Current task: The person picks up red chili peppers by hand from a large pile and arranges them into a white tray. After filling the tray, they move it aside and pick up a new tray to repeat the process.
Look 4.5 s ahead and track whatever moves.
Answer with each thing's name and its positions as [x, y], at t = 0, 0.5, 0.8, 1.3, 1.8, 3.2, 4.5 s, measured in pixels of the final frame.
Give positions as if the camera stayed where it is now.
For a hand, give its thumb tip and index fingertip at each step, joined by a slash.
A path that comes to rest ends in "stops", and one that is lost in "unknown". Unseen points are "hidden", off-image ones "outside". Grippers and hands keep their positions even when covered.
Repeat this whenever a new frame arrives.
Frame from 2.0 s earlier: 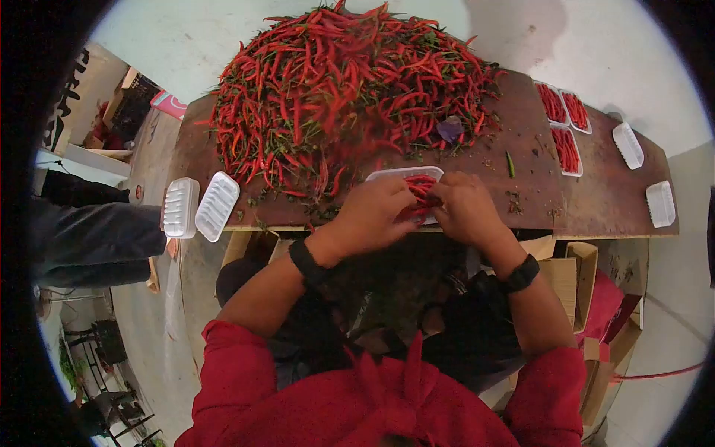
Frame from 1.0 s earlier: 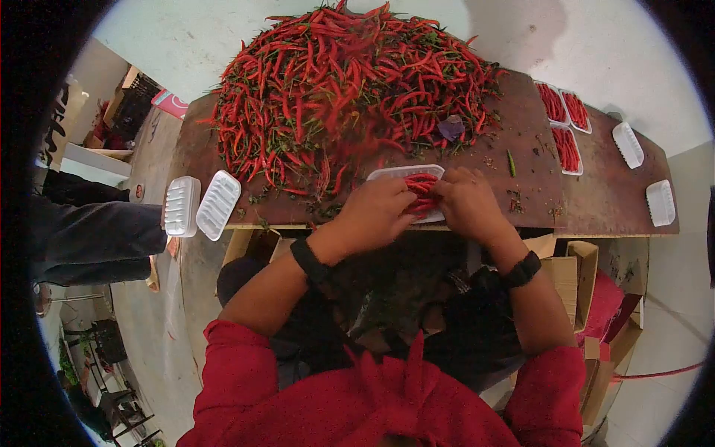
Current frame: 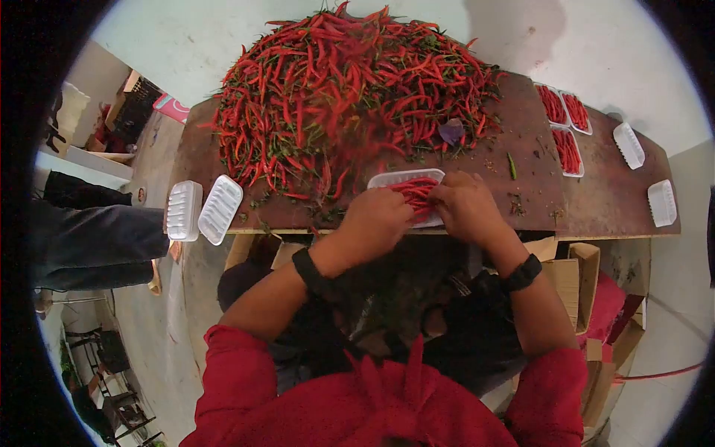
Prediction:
red chili pepper: hidden hidden hidden hidden [329, 185] [370, 233] [392, 182]
left hand: [405, 227]/[404, 217] [402, 227]/[404, 216] [405, 227]/[402, 216] [363, 182]/[356, 174] [335, 194]/[328, 182] [365, 244]/[364, 236] [388, 187]/[392, 180]
right hand: [441, 206]/[436, 198] [438, 206]/[433, 199] [437, 202]/[432, 192] [438, 203]/[433, 192] [421, 212]/[416, 201] [365, 260]/[371, 256] [411, 218]/[409, 211]

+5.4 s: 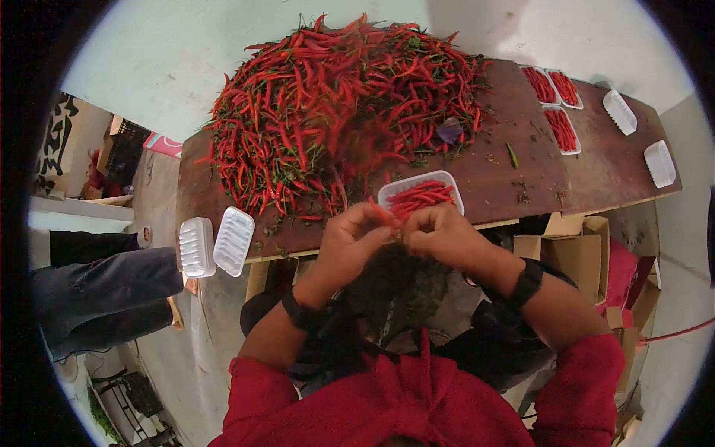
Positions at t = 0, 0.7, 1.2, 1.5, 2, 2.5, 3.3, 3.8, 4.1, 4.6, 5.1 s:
red chili pepper: [385, 218] [394, 239] [382, 218] [401, 199] hidden hidden hidden hidden hidden hidden hidden
left hand: [386, 231]/[390, 219] [398, 239]/[402, 227] [387, 225]/[389, 210] [388, 209]/[387, 194] [401, 204]/[402, 195] [395, 206]/[396, 197] [401, 209]/[400, 199] [403, 207]/[400, 199] [400, 206]/[400, 192] [328, 190]/[334, 184] [323, 195]/[331, 188]
right hand: [406, 243]/[406, 246] [411, 237]/[409, 238] [406, 259]/[411, 265] [417, 263]/[430, 257] [444, 215]/[441, 203] [444, 213]/[441, 202] [440, 217]/[433, 195] [440, 217]/[431, 196] [435, 218]/[426, 194] [439, 207]/[432, 187] [437, 209]/[432, 190]

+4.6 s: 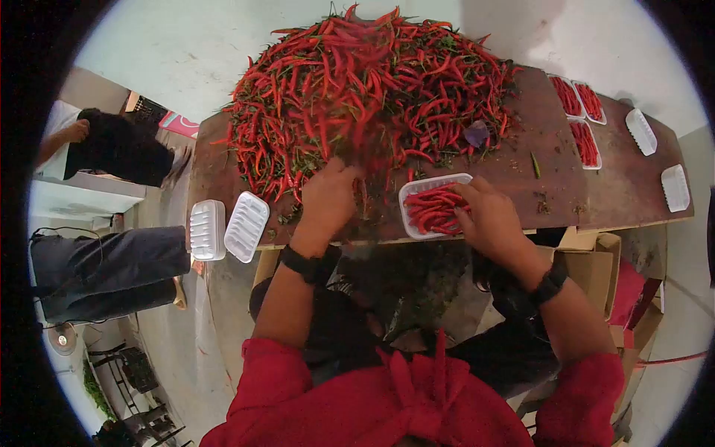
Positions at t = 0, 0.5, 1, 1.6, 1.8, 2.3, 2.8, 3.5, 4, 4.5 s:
left hand: [349, 183]/[355, 177] [344, 188]/[353, 182] [354, 194]/[357, 188] [373, 197]/[371, 189] [391, 209]/[394, 202] [384, 209]/[390, 190] [415, 230]/[417, 219] [426, 232]/[425, 229] [419, 238]/[423, 233] [414, 241]/[410, 243]
right hand: [461, 211]/[455, 190] [459, 212]/[455, 193] [456, 214]/[453, 192] [445, 228]/[442, 212] [433, 233]/[428, 224] [451, 231]/[448, 222] [450, 233]/[448, 223] [449, 234]/[449, 223] [444, 240]/[444, 230] [454, 239]/[451, 229]

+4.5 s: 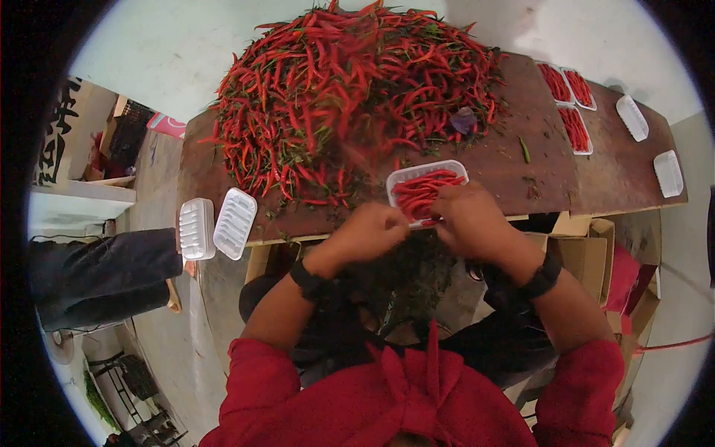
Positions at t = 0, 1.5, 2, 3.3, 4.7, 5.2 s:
left hand: [403, 230]/[399, 233] [401, 230]/[394, 225] [406, 227]/[401, 219] [419, 215]/[416, 204] [409, 197]/[413, 190] [409, 192]/[415, 184]
right hand: [444, 226]/[440, 216] [448, 216]/[447, 208] [444, 215]/[444, 207] [440, 209]/[437, 201] [429, 216]/[428, 210] [425, 213]/[422, 206]

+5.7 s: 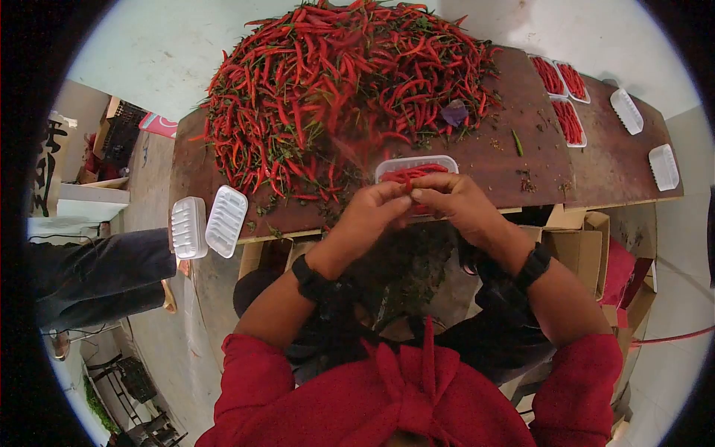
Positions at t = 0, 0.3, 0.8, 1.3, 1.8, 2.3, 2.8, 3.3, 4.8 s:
left hand: [407, 200]/[416, 198] [407, 200]/[411, 202] [426, 234]/[424, 226] [406, 222]/[403, 215] [412, 214]/[410, 203] [414, 215]/[413, 206] [408, 212]/[409, 203] [408, 212]/[412, 202] [368, 164]/[362, 151]
right hand: [413, 194]/[406, 189] [415, 190]/[407, 188] [409, 207]/[401, 189] [449, 200]/[449, 193] [450, 199]/[449, 193] [448, 201]/[448, 196] [449, 201]/[448, 196] [448, 204]/[447, 198] [438, 201]/[440, 195]

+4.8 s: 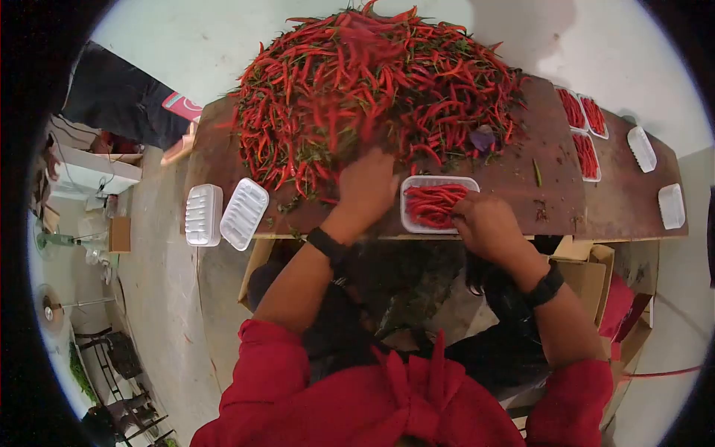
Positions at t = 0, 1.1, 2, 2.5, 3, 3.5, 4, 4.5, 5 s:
red chili pepper: hidden [390, 218] [412, 267] [424, 241] [436, 211] [441, 214] hidden hidden hidden
left hand: [395, 177]/[391, 163] [373, 233]/[373, 218] [404, 275]/[397, 269] [425, 264]/[419, 258] [421, 215]/[419, 211] [424, 223]/[427, 211] [426, 228]/[434, 216] [348, 199]/[346, 189] [336, 204]/[336, 187]
right hand: [459, 221]/[461, 216] [402, 206]/[402, 207] [419, 264]/[421, 256] [442, 271]/[443, 254] [464, 227]/[465, 216] [464, 217]/[464, 209] [466, 218]/[464, 209] [465, 218]/[466, 211] [462, 226]/[463, 216]

